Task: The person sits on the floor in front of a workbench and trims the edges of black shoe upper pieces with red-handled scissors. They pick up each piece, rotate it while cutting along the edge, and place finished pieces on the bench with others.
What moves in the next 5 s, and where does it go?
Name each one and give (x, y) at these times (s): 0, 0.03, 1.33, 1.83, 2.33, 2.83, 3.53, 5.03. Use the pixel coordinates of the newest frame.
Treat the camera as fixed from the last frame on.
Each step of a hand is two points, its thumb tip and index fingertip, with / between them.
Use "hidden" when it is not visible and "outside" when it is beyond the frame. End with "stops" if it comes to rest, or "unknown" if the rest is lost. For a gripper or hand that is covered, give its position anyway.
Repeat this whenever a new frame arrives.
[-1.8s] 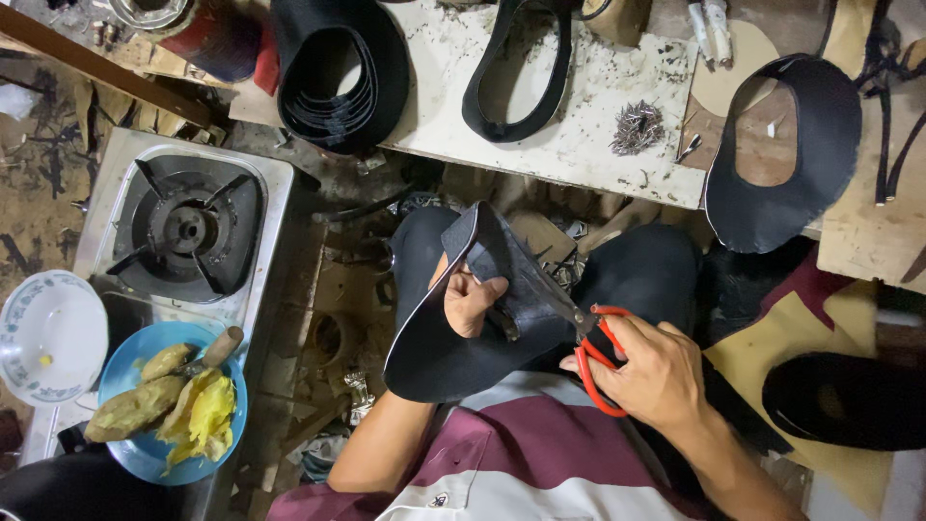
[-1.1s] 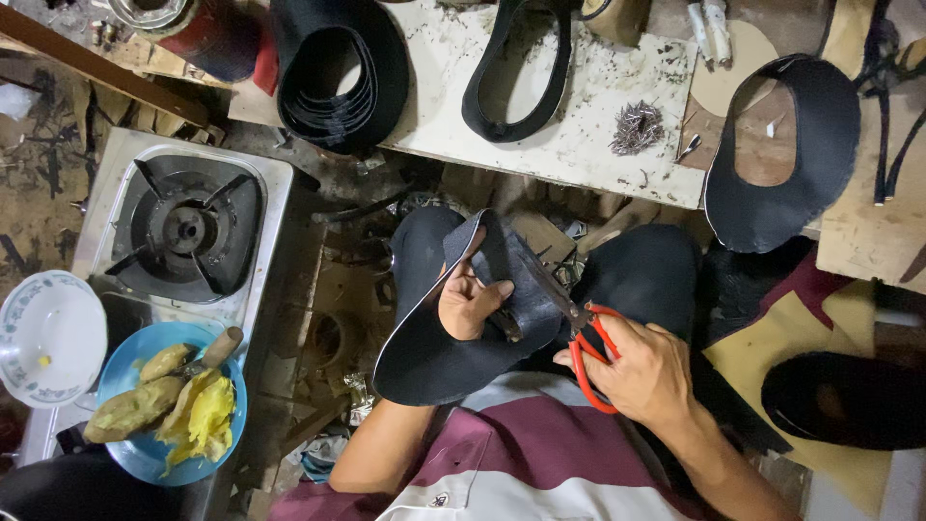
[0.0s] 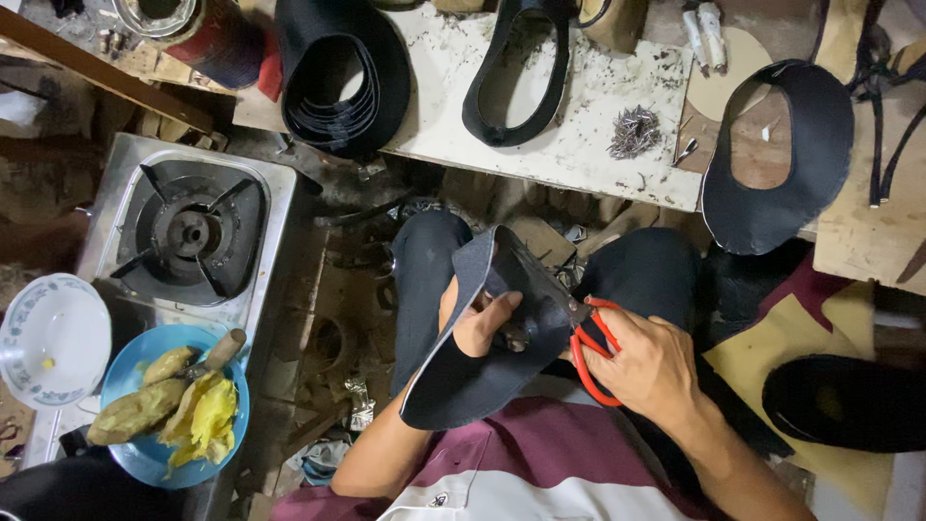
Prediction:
red-handled scissors: (577, 314) (578, 314) (693, 246) (615, 254) (608, 310) (608, 335) (598, 320) (599, 324)
black shoe upper: (485, 340) (485, 340) (556, 349) (526, 321) (514, 311) (493, 309) (505, 319) (477, 311)
left hand: (512, 295)/(510, 283) (513, 295)/(512, 283) (515, 335)/(524, 324) (537, 302)/(532, 277) (515, 288)/(505, 255) (502, 279)/(487, 240) (515, 292)/(497, 254) (503, 299)/(497, 250)
right hand: (571, 350)/(594, 313) (570, 350)/(593, 314) (637, 293)/(648, 252) (584, 297)/(595, 269) (594, 352)/(609, 330) (593, 379)/(630, 349) (588, 357)/(626, 322) (590, 361)/(624, 328)

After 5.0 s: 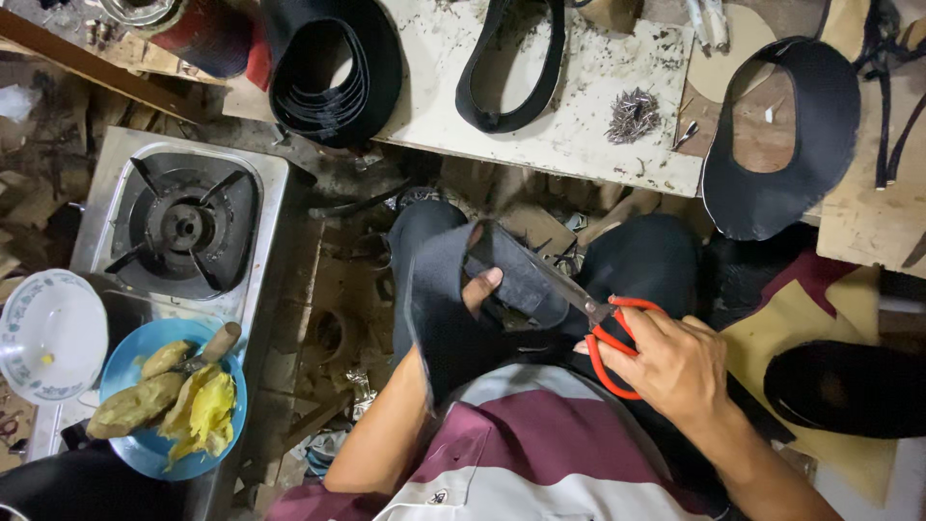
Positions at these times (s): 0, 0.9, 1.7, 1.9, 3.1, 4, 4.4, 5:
red-handled scissors: (598, 313) (593, 309) (630, 285) (619, 292) (674, 240) (648, 291) (618, 322) (633, 299)
black shoe upper: (475, 301) (481, 304) (468, 302) (475, 300) (537, 251) (551, 283) (544, 261) (329, 51)
left hand: (501, 288)/(494, 239) (512, 293)/(502, 248) (505, 291)/(491, 244) (514, 288)/(501, 245) (510, 261)/(516, 246) (535, 358)/(557, 295) (517, 300)/(525, 261) (286, 113)/(230, 79)
right hand: (589, 350)/(623, 317) (585, 346)/(617, 312) (617, 312)/(628, 299) (597, 321)/(599, 297) (619, 261)/(636, 244) (609, 332)/(615, 307) (591, 337)/(601, 313) (593, 327)/(601, 303)

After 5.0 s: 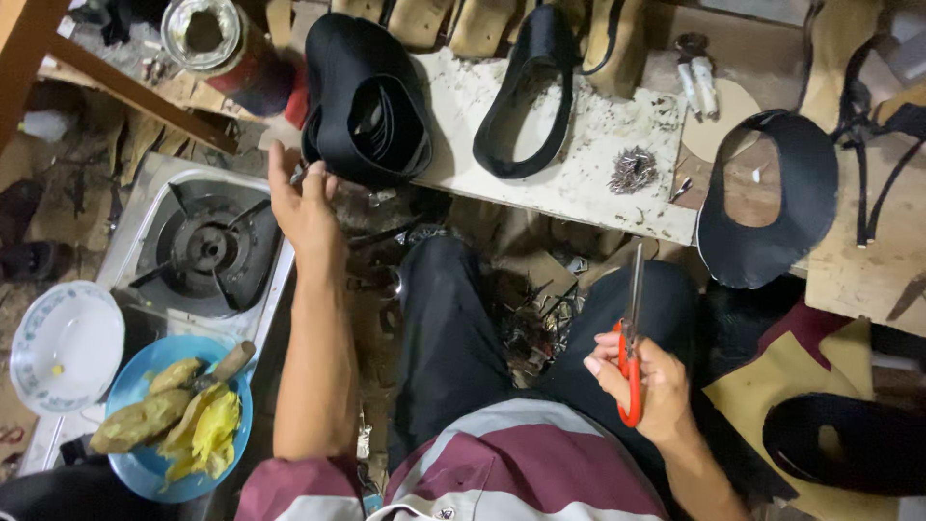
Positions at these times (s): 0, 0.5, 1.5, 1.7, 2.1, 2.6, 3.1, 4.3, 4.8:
red-handled scissors: (632, 339) (610, 355) (590, 350) (591, 350) (587, 351) (589, 354) (586, 349) (809, 305) (820, 285)
black shoe upper: (528, 98) (528, 98) (528, 98) (528, 98) (528, 98) (525, 111) (438, 295) (447, 272) (465, 292)
left hand: (318, 150)/(271, 117) (381, 199)/(365, 173) (359, 206)/(349, 182) (370, 192)/(367, 158) (374, 194)/(360, 145) (497, 171)/(488, 178) (510, 260)/(502, 225) (525, 280)/(529, 264) (531, 276)/(533, 260)
right hand: (594, 365)/(601, 342) (582, 377)/(591, 359) (568, 375)/(573, 364) (569, 376)/(577, 364) (565, 375)/(578, 363) (565, 374)/(579, 359) (562, 371)/(579, 360) (758, 283)/(778, 287) (768, 275)/(791, 280)

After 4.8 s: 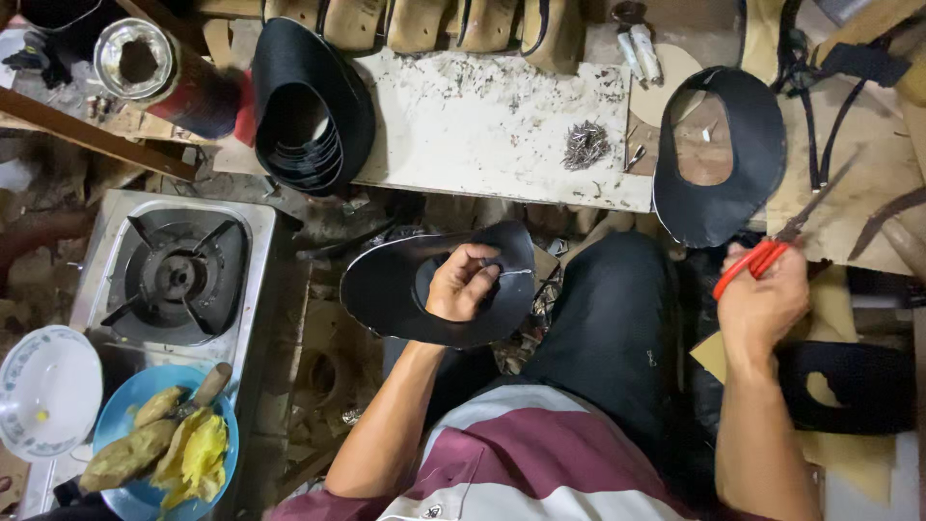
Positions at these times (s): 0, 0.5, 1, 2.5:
red-handled scissors: (784, 236) (712, 244) (854, 256) (594, 344)
black shoe upper: (438, 287) (435, 266) (512, 257) (555, 242)
black shoe upper: (719, 156) (719, 156) (711, 240) (567, 240)
left hand: (502, 263)/(502, 247) (487, 257)/(487, 239) (494, 265)/(490, 237) (540, 332)/(540, 290)
right hand: (734, 233)/(757, 235) (727, 235)/(733, 236) (777, 239)/(807, 240) (551, 342)/(577, 327)

